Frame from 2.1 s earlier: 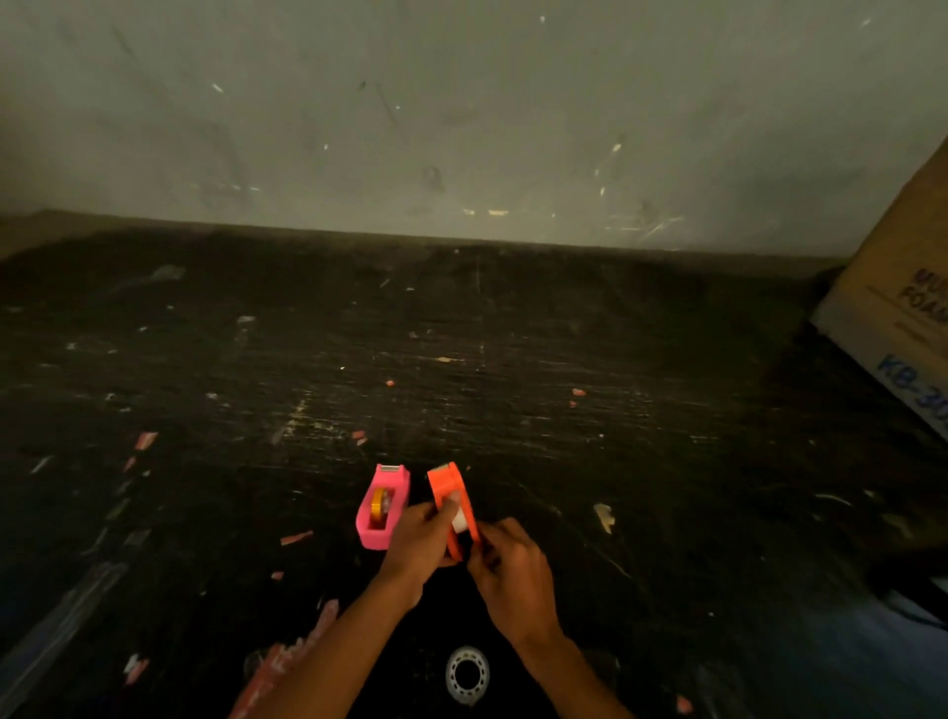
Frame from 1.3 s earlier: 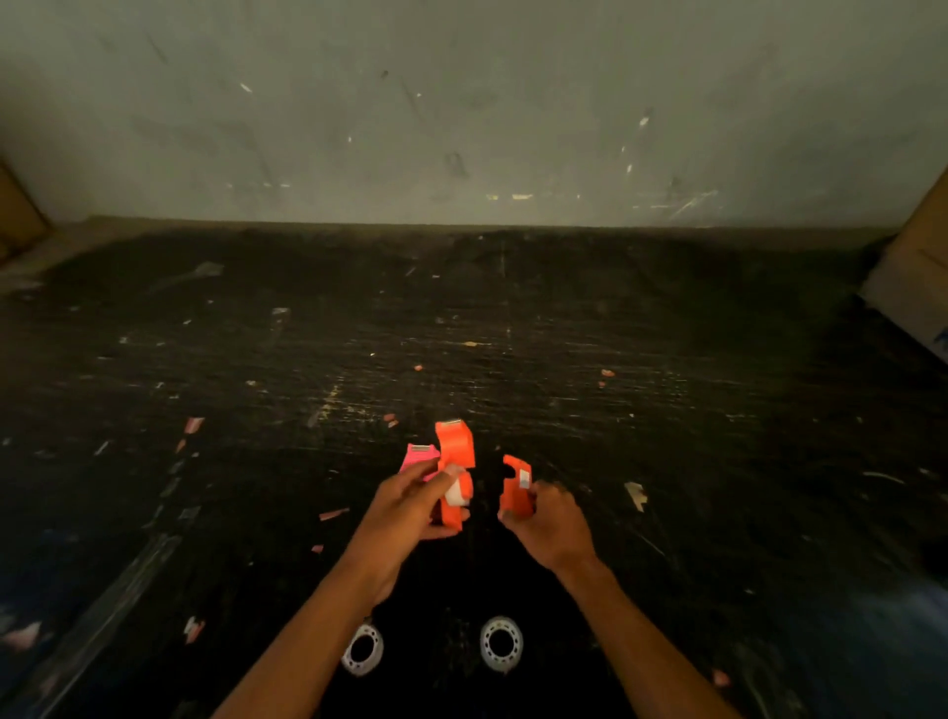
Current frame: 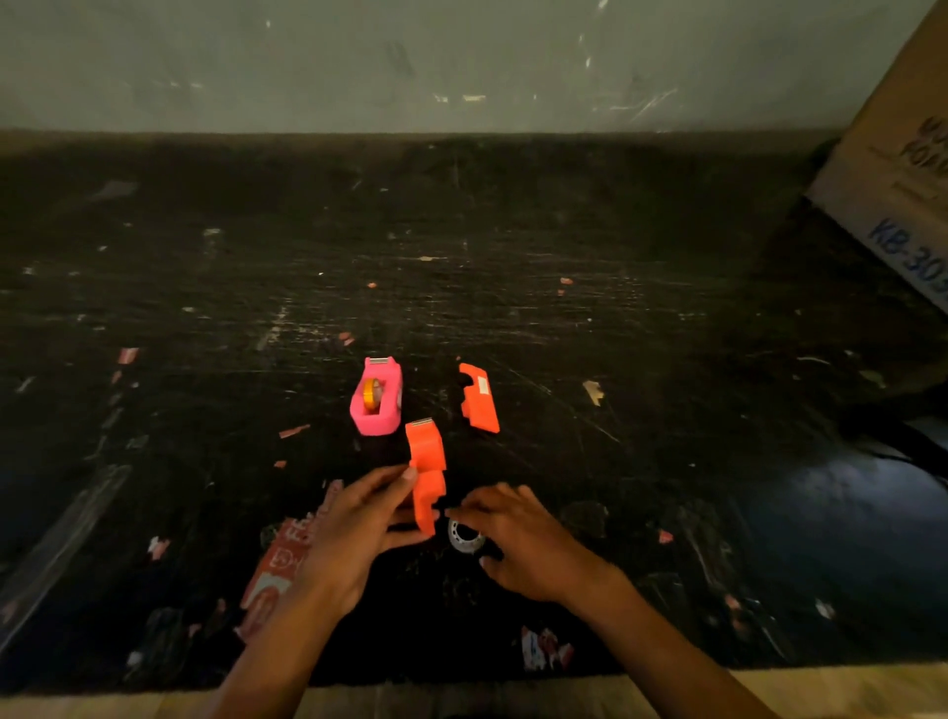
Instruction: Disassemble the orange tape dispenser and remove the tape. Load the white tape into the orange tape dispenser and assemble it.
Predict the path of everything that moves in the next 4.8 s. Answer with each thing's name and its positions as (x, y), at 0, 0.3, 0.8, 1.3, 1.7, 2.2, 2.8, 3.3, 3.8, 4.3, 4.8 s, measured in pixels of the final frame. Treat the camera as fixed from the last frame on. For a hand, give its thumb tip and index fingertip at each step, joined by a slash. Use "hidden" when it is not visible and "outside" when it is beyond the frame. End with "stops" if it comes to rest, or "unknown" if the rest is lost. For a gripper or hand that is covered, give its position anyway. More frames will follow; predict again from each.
orange tape dispenser body: (427, 471) (422, 465) (431, 455) (397, 441) (430, 438) (447, 442) (444, 420) (449, 422) (446, 440) (447, 441) (461, 424)
orange dispenser side cover: (478, 399) (478, 399) (478, 399) (466, 400) (463, 432) (464, 445) (461, 423) (466, 430) (463, 449) (461, 445) (471, 429)
white tape roll: (465, 534) (464, 475) (436, 471) (402, 452) (433, 451) (448, 464) (443, 438) (451, 447) (446, 465) (436, 470) (448, 440)
left hand: (414, 470)/(422, 465) (412, 471)/(418, 457) (418, 468)/(427, 456) (380, 451)/(397, 438) (416, 448)/(432, 434) (429, 458)/(441, 437) (425, 426)/(442, 407) (433, 425)/(443, 401) (459, 444)/(456, 401) (453, 439)/(449, 392) (452, 405)/(444, 387)
right hand: (476, 553)/(443, 501) (455, 493)/(462, 470) (454, 445)/(451, 463) (459, 404)/(461, 397) (466, 448)/(457, 412) (461, 469)/(459, 419) (457, 446)/(455, 402) (446, 431)/(438, 413) (461, 392)/(451, 387) (455, 374)/(448, 379) (504, 367)/(492, 363)

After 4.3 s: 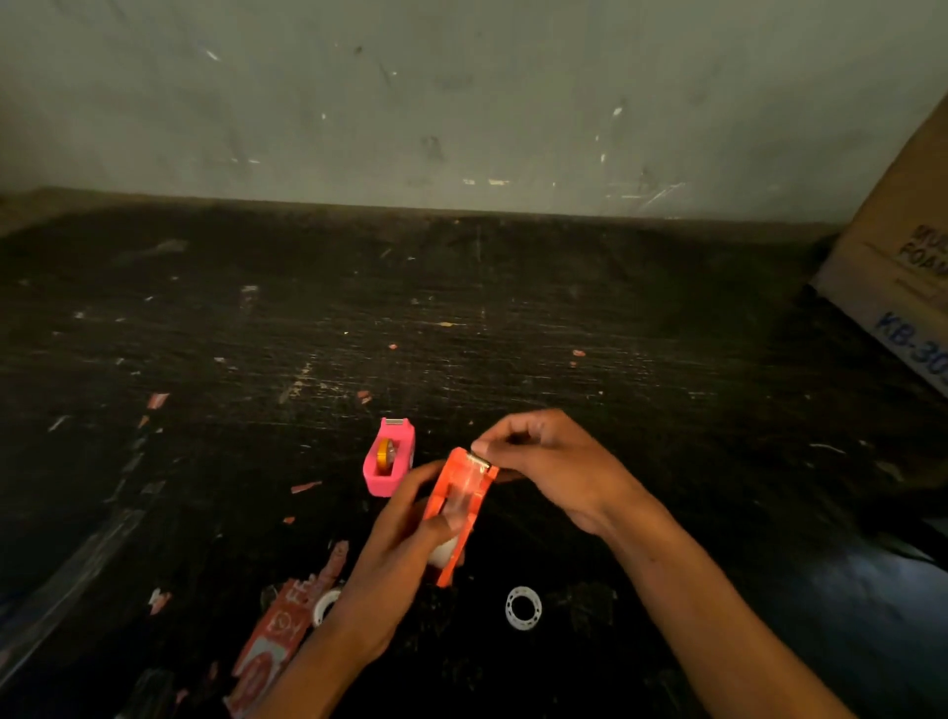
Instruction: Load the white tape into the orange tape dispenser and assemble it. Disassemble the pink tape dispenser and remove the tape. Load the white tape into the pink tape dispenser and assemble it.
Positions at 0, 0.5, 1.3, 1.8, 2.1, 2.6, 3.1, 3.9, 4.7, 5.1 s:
orange tape dispenser body: (458, 511) (471, 492) (478, 436) stops
orange dispenser side cover: (472, 517) (481, 498) (488, 437) (483, 440) stops
white tape roll: (446, 541) (458, 509) (478, 442) stops
pink tape dispenser: (390, 457) (390, 457) (390, 457) (393, 452) (398, 444) (410, 440) (418, 442) stops
yellow tape roll: (385, 455) (385, 455) (385, 455) (390, 452) (404, 440) (413, 435) (423, 454) (418, 605) stops
white tape roll: (329, 609) (329, 609) (329, 609) (329, 609) (329, 609) (329, 609) (329, 609) (329, 609) (328, 519) (347, 499)
small clear tape spindle: hidden hidden hidden hidden hidden hidden (413, 452) (334, 537) (313, 522) (335, 500)
left hand: (465, 511)/(463, 462) (465, 475)/(457, 454) (467, 418)/(484, 433) (404, 478)/(384, 442) (413, 477)/(411, 452) (416, 469)/(413, 433) (387, 467)/(398, 454) (327, 538)/(343, 524) (307, 526)/(325, 508) (339, 507)/(345, 483)
right hand: (470, 445)/(463, 449) (517, 439)/(505, 435) (487, 441)/(478, 425) (449, 430)/(439, 417) (395, 436)/(403, 439) (409, 423)/(421, 434) (412, 446)/(411, 451) (399, 611)/(403, 599) (320, 541)/(330, 494) (339, 518)/(348, 476)

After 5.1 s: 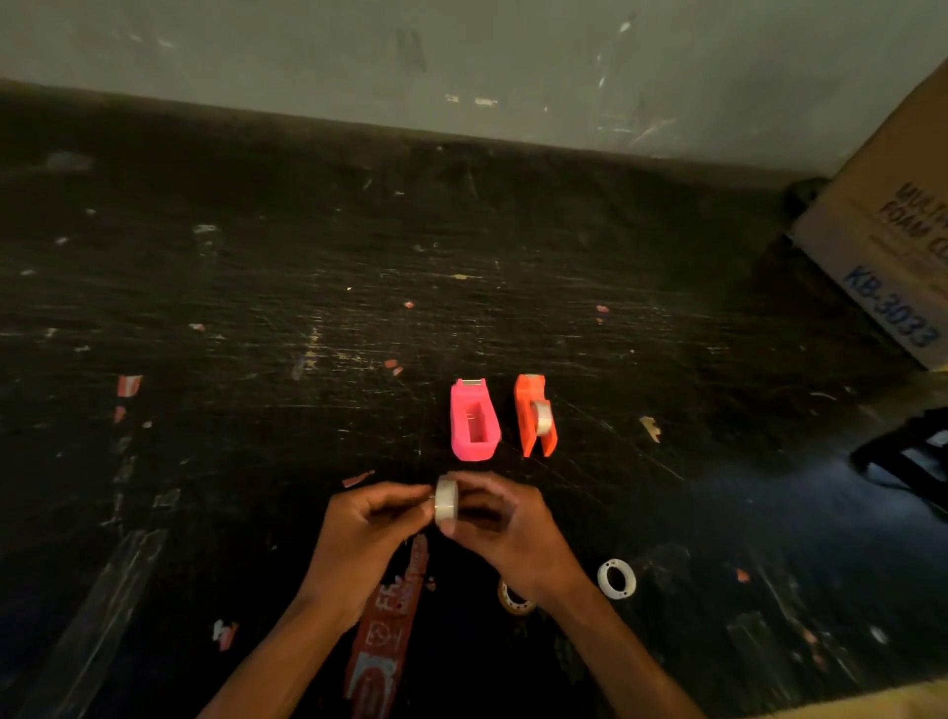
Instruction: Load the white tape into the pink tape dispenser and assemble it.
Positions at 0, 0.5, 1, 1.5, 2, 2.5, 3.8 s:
white tape roll: (446, 501) (467, 441) (476, 410) (477, 416) stops
small clear tape spindle: (432, 503) (456, 443) hidden hidden hidden hidden hidden
left hand: (433, 509)/(439, 483) (457, 451)/(467, 430) (492, 445)/(488, 401) (489, 443)/(480, 407) (486, 444)/(479, 391) (482, 444)/(475, 395) (549, 593)/(557, 523)
right hand: (445, 524)/(442, 475) (463, 457)/(458, 422) (474, 419)/(468, 390) (476, 423)/(474, 411) (476, 391)/(472, 389) (473, 370)/(468, 374) (598, 563)/(603, 528)

